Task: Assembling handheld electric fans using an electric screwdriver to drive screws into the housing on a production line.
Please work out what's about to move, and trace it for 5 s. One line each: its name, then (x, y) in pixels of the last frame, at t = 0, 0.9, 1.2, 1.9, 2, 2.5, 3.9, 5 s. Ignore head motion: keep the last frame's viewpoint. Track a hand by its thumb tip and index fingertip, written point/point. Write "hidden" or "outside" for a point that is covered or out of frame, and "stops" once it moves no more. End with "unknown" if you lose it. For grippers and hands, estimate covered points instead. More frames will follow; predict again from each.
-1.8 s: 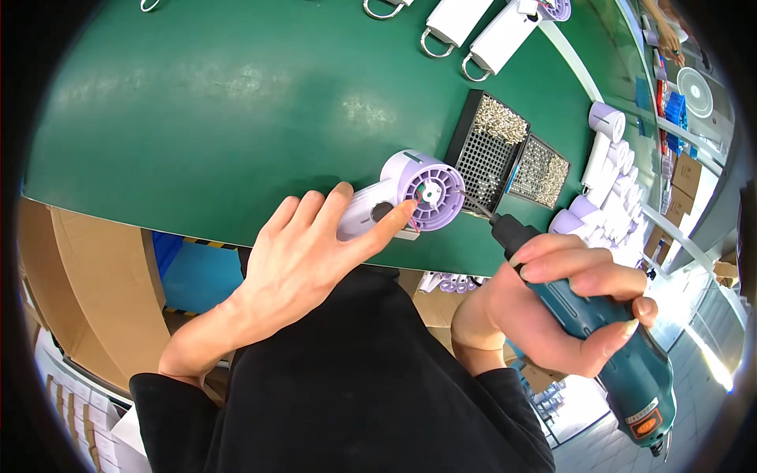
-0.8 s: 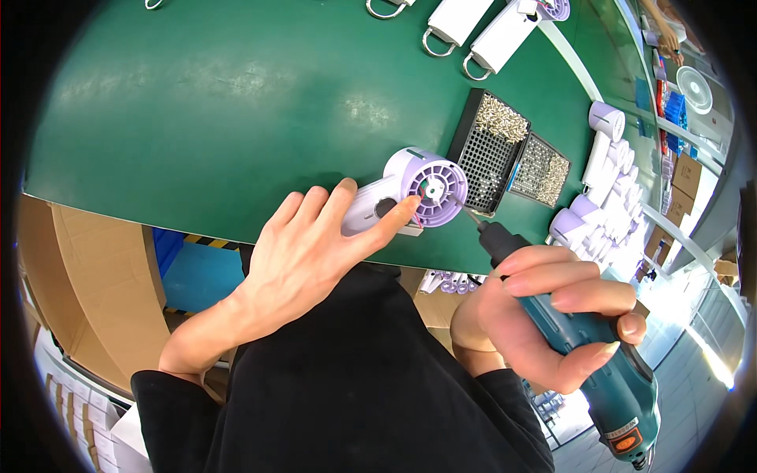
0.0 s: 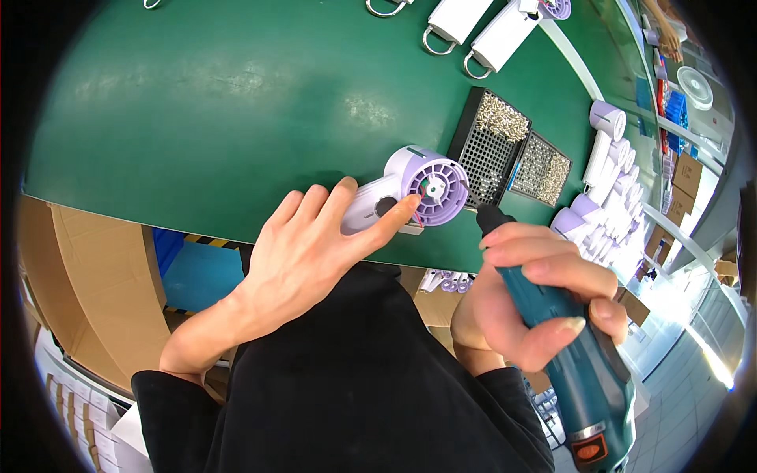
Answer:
teal electric screwdriver: (565, 337) (601, 296) (600, 331) (596, 276) (596, 276) (591, 346) (588, 343) (595, 330)
left hand: (347, 228)/(411, 199) (342, 226)/(409, 196) (342, 225)/(408, 195) (346, 227)/(398, 196) (344, 228)/(395, 201) (346, 229)/(411, 202) stops
right hand: (567, 348)/(620, 292) (586, 250)/(601, 218) (627, 334)/(652, 291) (589, 227)/(599, 224) (591, 230)/(600, 227) (611, 361)/(633, 310) (604, 340)/(626, 306) (619, 338)/(643, 299)

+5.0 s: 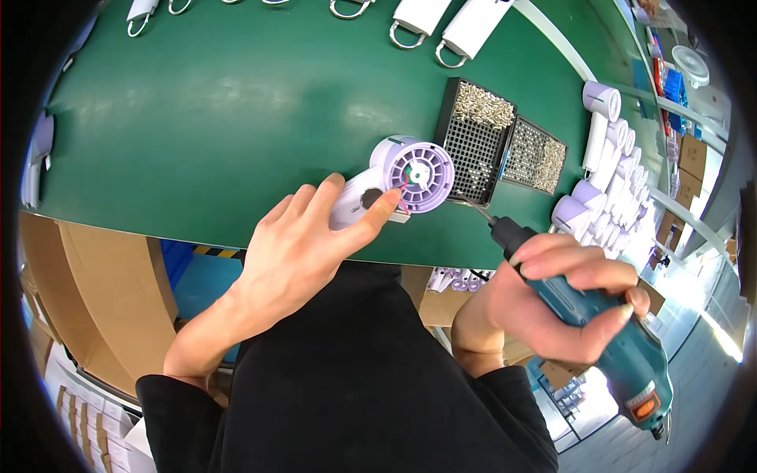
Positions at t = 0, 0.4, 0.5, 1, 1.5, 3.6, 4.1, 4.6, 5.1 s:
teal electric screwdriver: (594, 322) (584, 310) (585, 305) (568, 273) (561, 315) (612, 293) (606, 268) (602, 260) (582, 328)
white and lilac handheld fan: (382, 189) (382, 189) (382, 190) (382, 189) (379, 187) (520, 40) stops
white and lilac handheld fan: hidden hidden hidden hidden hidden hidden (45, 165) (131, 148) (370, 110)
right hand: (621, 330)/(646, 284) (625, 324)/(651, 249) (627, 317)/(652, 239) (548, 209)/(574, 157) (463, 208)/(510, 185) (623, 264)/(612, 251) (598, 217)/(606, 213) (586, 202)/(590, 204) (613, 339)/(631, 289)

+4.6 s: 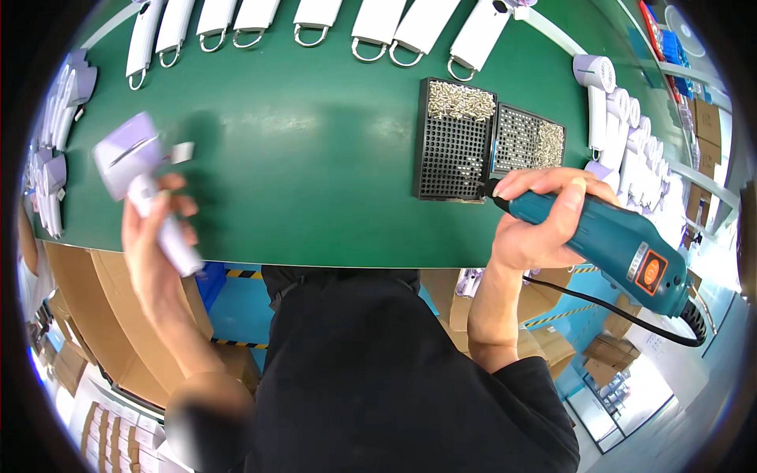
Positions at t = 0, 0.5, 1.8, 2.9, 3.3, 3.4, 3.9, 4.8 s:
teal electric screwdriver: (601, 236) (576, 317) (595, 269) (591, 249) (598, 312) (584, 304) (567, 234) (606, 240)
white and lilac handheld fan: (144, 189) (343, 126) (326, 133) (342, 180) (366, 191) (363, 191) stops
left hand: (158, 198)/(155, 177) (363, 165)/(340, 114) (335, 188)/(306, 132) (313, 225)/(342, 183) (320, 235)/(371, 194) (320, 236)/(371, 194) (329, 240)/(374, 195) (321, 229)/(373, 188)
right hand: (571, 175)/(579, 177) (614, 327)/(630, 265) (600, 237)/(613, 214) (579, 194)/(587, 193) (646, 314)/(659, 254) (638, 320)/(655, 247) (559, 157)/(554, 143) (594, 185)/(608, 170)

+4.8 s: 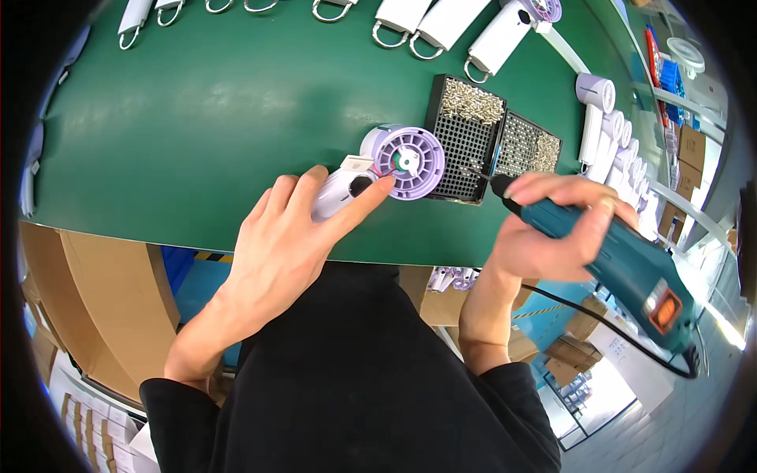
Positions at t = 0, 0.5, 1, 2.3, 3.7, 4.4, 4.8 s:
teal electric screwdriver: (609, 260) (601, 249) (604, 323) (540, 319) (608, 295) (590, 241) (579, 274)
right hand: (607, 210)/(618, 197) (581, 185)/(590, 183) (637, 331)/(658, 263) (508, 285)/(535, 238) (639, 282)/(655, 243) (511, 133)/(537, 114) (405, 151)/(486, 124)

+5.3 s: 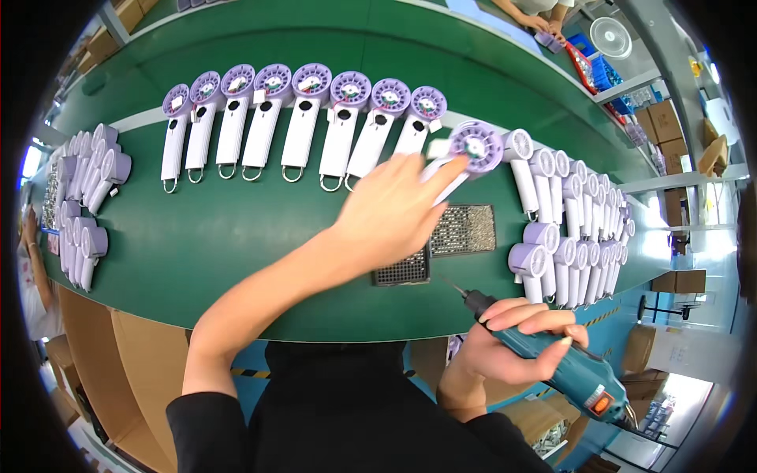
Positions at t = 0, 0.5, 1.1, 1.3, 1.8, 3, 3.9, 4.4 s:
teal electric screwdriver: (556, 361) (564, 357) (546, 318) (537, 296) (515, 288) (510, 292) (411, 343) (416, 357)
white and lilac handheld fan: (452, 169) (453, 135) (452, 148) stops
white and lilac handheld fan: hidden hidden hidden hidden (88, 251) (277, 280) (332, 247) hidden
white and lilac handheld fan: hidden hidden hidden hidden (71, 241) (204, 249) stops
left hand: (436, 207)/(458, 161) (451, 150)/(456, 127) (236, 161)/(220, 140) (84, 245)/(71, 235) (89, 272)/(78, 256) (287, 301)/(256, 284) (350, 278)/(328, 244) unknown
right hand: (564, 345)/(574, 317) (563, 331)/(570, 319) (547, 280)/(541, 268) (535, 266)/(530, 258) (490, 251)/(505, 238) (517, 263)/(511, 249) (404, 341)/(425, 301) (388, 358)/(414, 328)

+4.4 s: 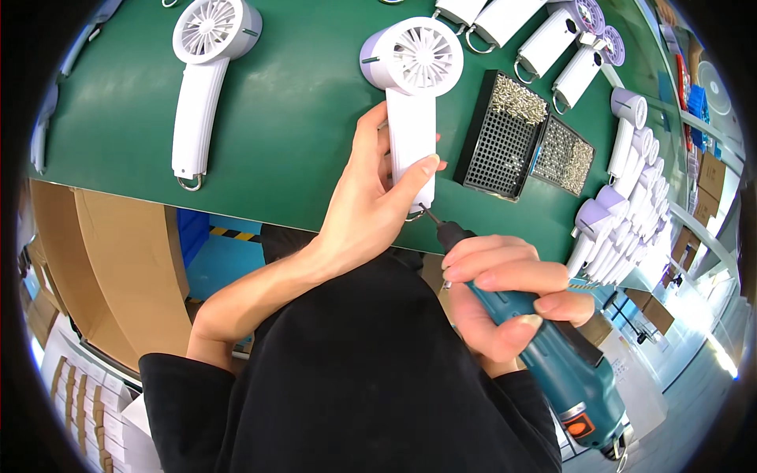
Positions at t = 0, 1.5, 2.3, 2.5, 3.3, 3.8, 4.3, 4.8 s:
teal electric screwdriver: (542, 343) (631, 250) (625, 315) (626, 301) (613, 259) (635, 257) (629, 251) (614, 331)
white and lilac handheld fan: hidden (378, 163) (394, 171) (394, 172) (397, 170) (399, 165) stops
right hand: (499, 330)/(545, 296) (621, 195)/(625, 197) (663, 341)/(685, 274) (660, 311)/(685, 243) (596, 190)/(610, 167) (638, 209)/(639, 202) (626, 201)/(628, 200) (641, 354)/(674, 278)

